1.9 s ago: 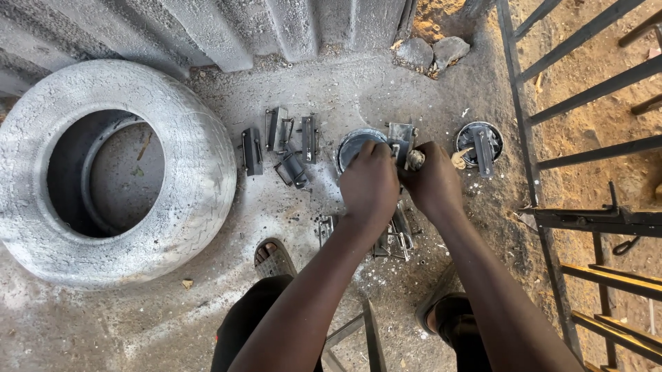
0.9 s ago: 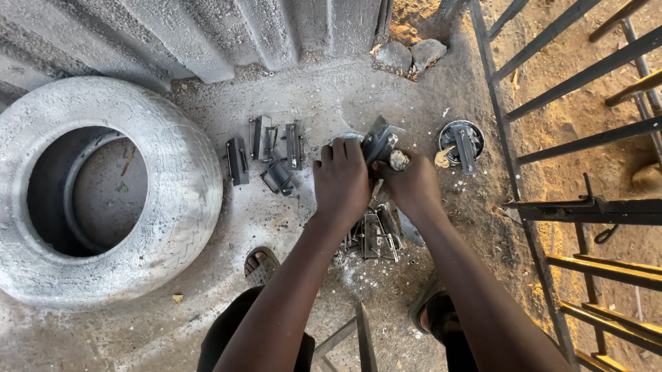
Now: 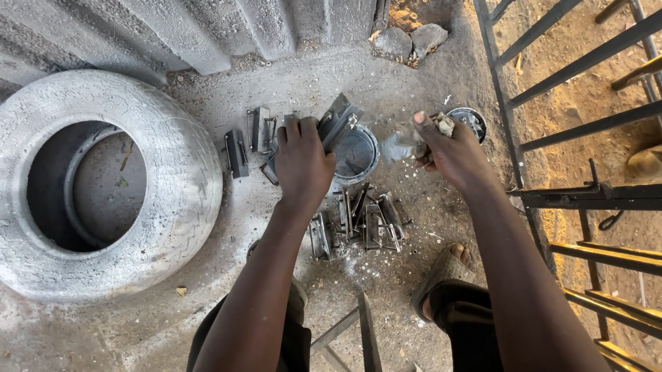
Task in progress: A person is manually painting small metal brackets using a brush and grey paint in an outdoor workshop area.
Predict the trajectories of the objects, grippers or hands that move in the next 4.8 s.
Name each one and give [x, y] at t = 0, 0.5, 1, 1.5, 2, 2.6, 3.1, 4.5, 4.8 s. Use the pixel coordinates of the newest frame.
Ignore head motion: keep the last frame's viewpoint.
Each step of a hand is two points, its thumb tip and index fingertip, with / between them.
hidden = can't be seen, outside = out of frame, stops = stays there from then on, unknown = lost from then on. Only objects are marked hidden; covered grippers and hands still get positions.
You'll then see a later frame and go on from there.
grey metal bracket: [333, 126] [319, 122] [307, 113] [306, 113] [307, 121] [295, 115] [306, 136] [348, 139] [351, 138]
paintbrush with wrapped handle: [416, 141] [398, 139] [363, 148] [354, 144] [359, 148] [371, 152] [416, 120] [423, 120] [425, 115]
left hand: [327, 153]/[312, 127] [312, 150]/[298, 126] [302, 139]/[284, 118] [303, 145]/[283, 120] [299, 146]/[284, 127] [285, 143]/[272, 125] [288, 150]/[285, 135] [325, 145]/[336, 131] [328, 144]/[339, 128]
right hand: [413, 120]/[419, 142] [394, 147]/[406, 136] [357, 144]/[354, 150] [349, 141]/[356, 142] [344, 145]/[352, 147] [370, 147]/[370, 155] [436, 111]/[437, 119] [441, 108]/[439, 105] [445, 100]/[442, 102]

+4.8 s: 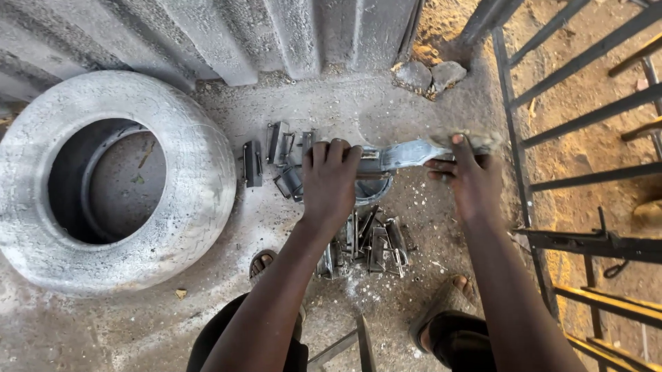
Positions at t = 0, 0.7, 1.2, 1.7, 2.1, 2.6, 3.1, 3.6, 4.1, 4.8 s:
grey metal bracket: [366, 163] [370, 191] [387, 188] [374, 185] [376, 185] [369, 188] [374, 190] [380, 198] [376, 182] [370, 173]
paintbrush with wrapped handle: [439, 150] [498, 117] [510, 133] [504, 131] [496, 126] [480, 125] [475, 129] [477, 132] [460, 130] [460, 121]
left hand: [344, 166]/[356, 153] [350, 186]/[366, 183] [370, 190]/[382, 186] [379, 185]/[373, 177] [381, 186]/[376, 172] [366, 196]/[364, 178] [363, 190]/[373, 179] [362, 193]/[377, 186] [361, 184]/[375, 174] [354, 176]/[366, 162]
right hand: [459, 138]/[455, 140] [522, 119]/[520, 114] [535, 124]/[529, 117] [524, 125]/[521, 124] [519, 121]/[516, 121] [499, 125]/[493, 123] [497, 126]/[498, 116] [505, 120]/[497, 114] [483, 126]/[489, 119] [483, 121]/[488, 113]

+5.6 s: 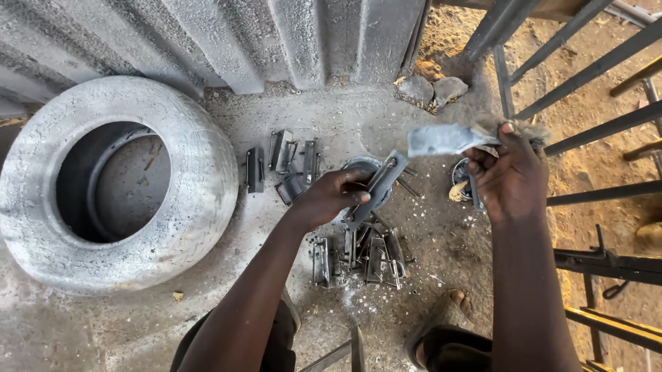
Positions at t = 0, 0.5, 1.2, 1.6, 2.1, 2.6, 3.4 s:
grey metal bracket: [376, 189] [371, 190] [363, 175] [356, 169] [350, 162] [328, 156] [303, 152]
paintbrush with wrapped handle: [476, 136] [455, 140] [452, 148] [437, 147] [455, 137] [450, 135] [420, 151]
left hand: [371, 196]/[374, 170] [352, 204]/[360, 177] [349, 192]/[349, 175] [345, 188]/[342, 164] [346, 182]/[333, 158] [326, 156]/[323, 153] [306, 147]/[308, 153]
right hand: [502, 128]/[491, 132] [468, 132]/[478, 129] [463, 141]/[475, 130] [448, 142]/[462, 131] [466, 135]/[473, 128] [470, 132]/[479, 124] [424, 155]/[437, 149]

